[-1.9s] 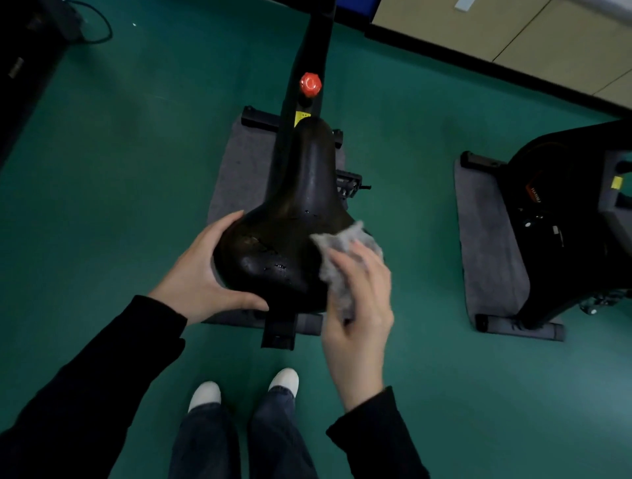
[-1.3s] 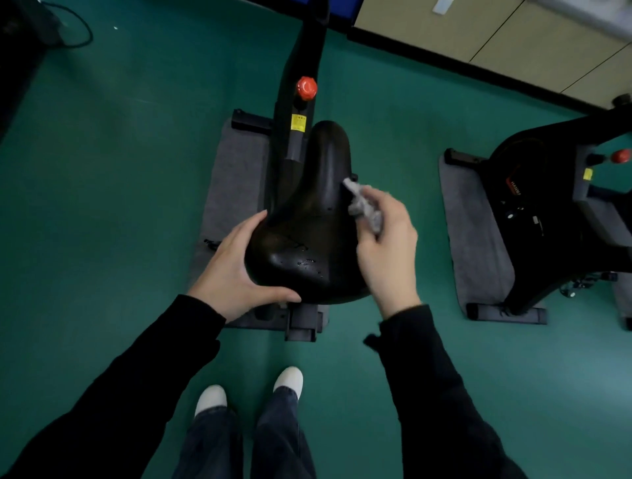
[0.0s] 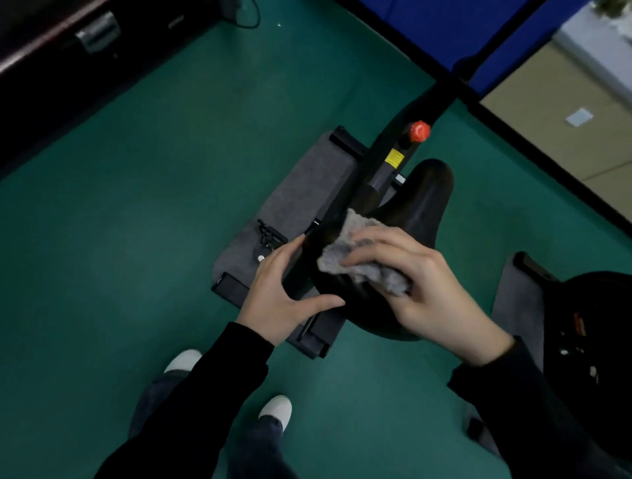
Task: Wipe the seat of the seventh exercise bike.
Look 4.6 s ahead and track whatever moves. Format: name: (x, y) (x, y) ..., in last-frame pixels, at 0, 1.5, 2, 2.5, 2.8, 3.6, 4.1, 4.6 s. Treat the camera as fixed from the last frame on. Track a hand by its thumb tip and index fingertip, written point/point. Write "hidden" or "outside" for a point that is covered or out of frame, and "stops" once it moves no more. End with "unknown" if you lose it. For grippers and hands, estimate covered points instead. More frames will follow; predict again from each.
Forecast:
gray cleaning cloth: (357, 253) hidden hidden (396, 294) (373, 265) (329, 305) (314, 300) (327, 204)
left hand: (343, 298)/(309, 236) (328, 301)/(310, 239) (311, 297)/(310, 241) (312, 291)/(315, 238) (320, 293)/(306, 239) (364, 321)/(359, 303) (363, 315)/(346, 301) (364, 308)/(338, 286)

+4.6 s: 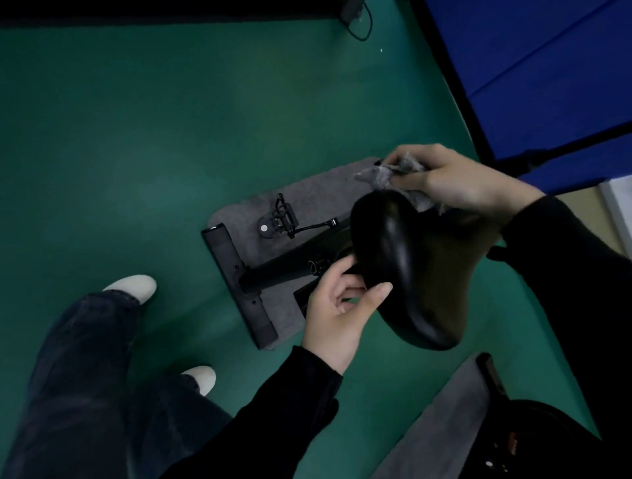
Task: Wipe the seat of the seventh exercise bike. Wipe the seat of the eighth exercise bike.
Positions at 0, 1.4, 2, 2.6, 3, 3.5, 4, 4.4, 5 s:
gray cleaning cloth: (397, 178) outside hidden hidden hidden outside outside outside outside
left hand: (388, 287)/(370, 256) outside/(596, 451) outside outside outside outside outside outside outside
right hand: (388, 183)/(381, 179) outside unknown

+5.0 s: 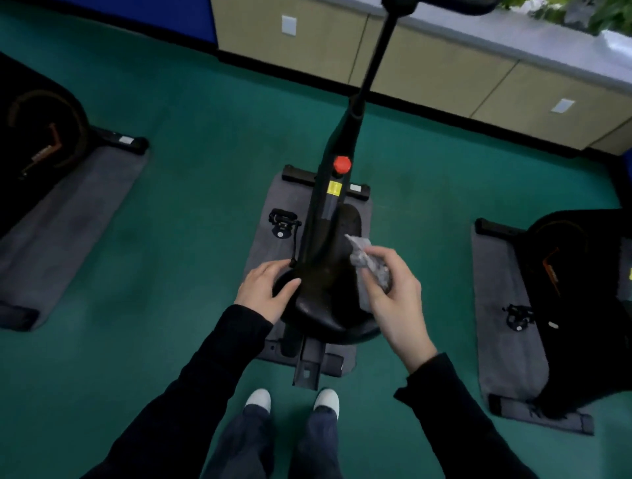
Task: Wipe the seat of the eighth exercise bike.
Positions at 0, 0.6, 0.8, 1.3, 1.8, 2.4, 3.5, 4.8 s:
gray cleaning cloth: (367, 269) (319, 231) (329, 232) (345, 204) (327, 233) (354, 255) (382, 276) (396, 325)
left hand: (296, 278)/(289, 259) (292, 269)/(298, 265) (300, 264)/(307, 260) (301, 261)/(309, 260) (303, 260)/(309, 261) (309, 278)/(305, 260) (317, 342)/(299, 264) (317, 334)/(296, 266)
right hand: (362, 271)/(359, 255) (334, 232)/(318, 226) (348, 239)/(327, 229) (345, 206)/(338, 198) (329, 242)/(325, 240) (356, 268)/(349, 260) (377, 272)/(370, 267) (397, 326)/(402, 316)

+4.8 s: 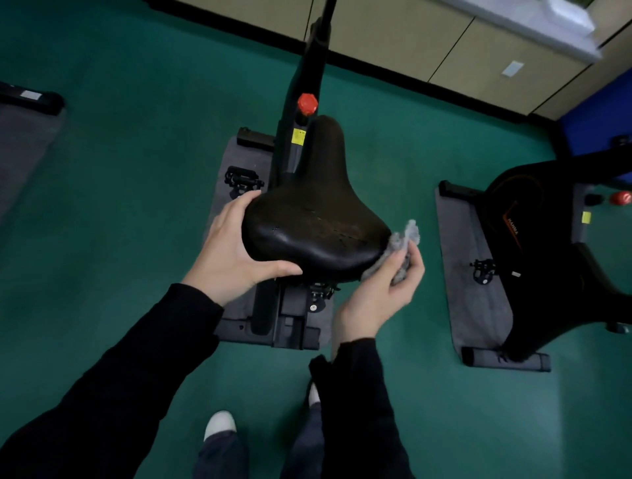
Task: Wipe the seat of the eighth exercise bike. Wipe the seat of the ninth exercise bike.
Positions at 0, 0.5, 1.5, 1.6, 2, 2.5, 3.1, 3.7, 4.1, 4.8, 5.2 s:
gray cleaning cloth: (397, 255) (397, 240) (310, 219) (295, 232) (249, 219) (278, 278) (223, 222) (323, 197) (409, 270) outside outside
left hand: (301, 270)/(265, 188) (299, 266)/(256, 183) (327, 280)/(259, 245) (329, 280)/(278, 256) (329, 278)/(283, 259) (329, 276)/(292, 263) (328, 274)/(283, 258) (295, 294)/(258, 264) (281, 309)/(263, 274) (603, 478)/(548, 399) outside
right hand: (398, 254)/(403, 243) (395, 242)/(400, 227) (321, 228)/(304, 219) (313, 241)/(295, 240) (264, 220)/(246, 220) (293, 271)/(284, 286) (218, 230)/(215, 233) (334, 208)/(326, 198) (396, 265)/(394, 262) outside outside

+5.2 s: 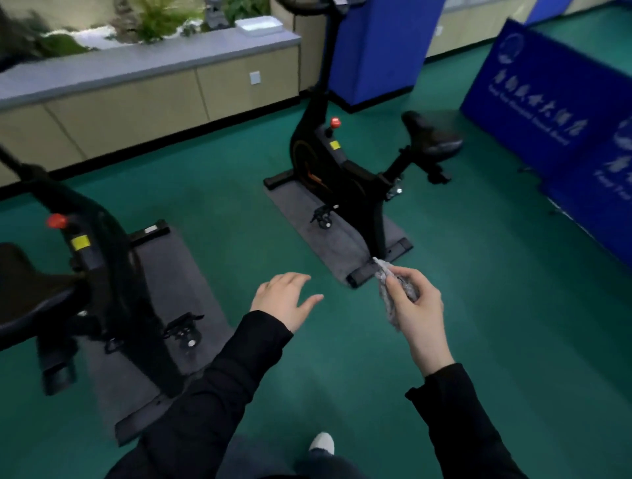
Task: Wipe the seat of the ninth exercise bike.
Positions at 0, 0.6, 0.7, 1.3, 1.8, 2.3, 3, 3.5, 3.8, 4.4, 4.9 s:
gray cleaning cloth: (393, 289) (509, 229) (517, 207) (525, 152) (575, 135) (532, 122) (455, 111) (421, 139) (412, 120) (408, 107) (414, 106)
left hand: (320, 292)/(308, 272) (434, 220)/(419, 209) (447, 203)/(432, 194) (466, 169)/(449, 166) (510, 151)/(488, 149) (481, 144)/(457, 142) (447, 145)/(419, 144) (444, 153)/(416, 151) (450, 144)/(421, 143) stops
right hand: (386, 276)/(384, 274) (506, 218)/(504, 214) (514, 197)/(513, 194) (520, 145)/(519, 143) (569, 128)/(567, 126) (526, 119)/(525, 116) (452, 110)/(448, 111) (427, 137)/(420, 140) (419, 119)/(415, 121) (409, 107)/(405, 108) (415, 109)/(411, 107)

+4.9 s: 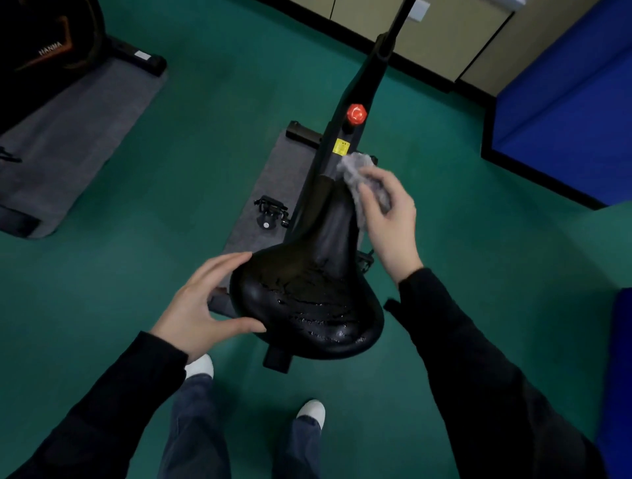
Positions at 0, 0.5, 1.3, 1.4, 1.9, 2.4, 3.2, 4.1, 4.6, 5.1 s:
gray cleaning cloth: (362, 181) (373, 270) (347, 317) (371, 305) (357, 270) (324, 258) (246, 310) (394, 318) (371, 328) (343, 339)
left hand: (267, 328)/(257, 254) (267, 330)/(256, 258) (261, 326)/(254, 257) (261, 326)/(255, 256) (263, 326)/(254, 255) (263, 326)/(253, 254) (271, 338)/(245, 259) (267, 338)/(246, 257) (266, 341)/(243, 257) (266, 343)/(237, 259)
right hand: (359, 188)/(355, 177) (368, 266)/(363, 259) (344, 340)/(341, 320) (366, 315)/(367, 299) (352, 280)/(352, 267) (325, 275)/(319, 262) (272, 317)/(256, 318) (399, 318)/(403, 309) unknown

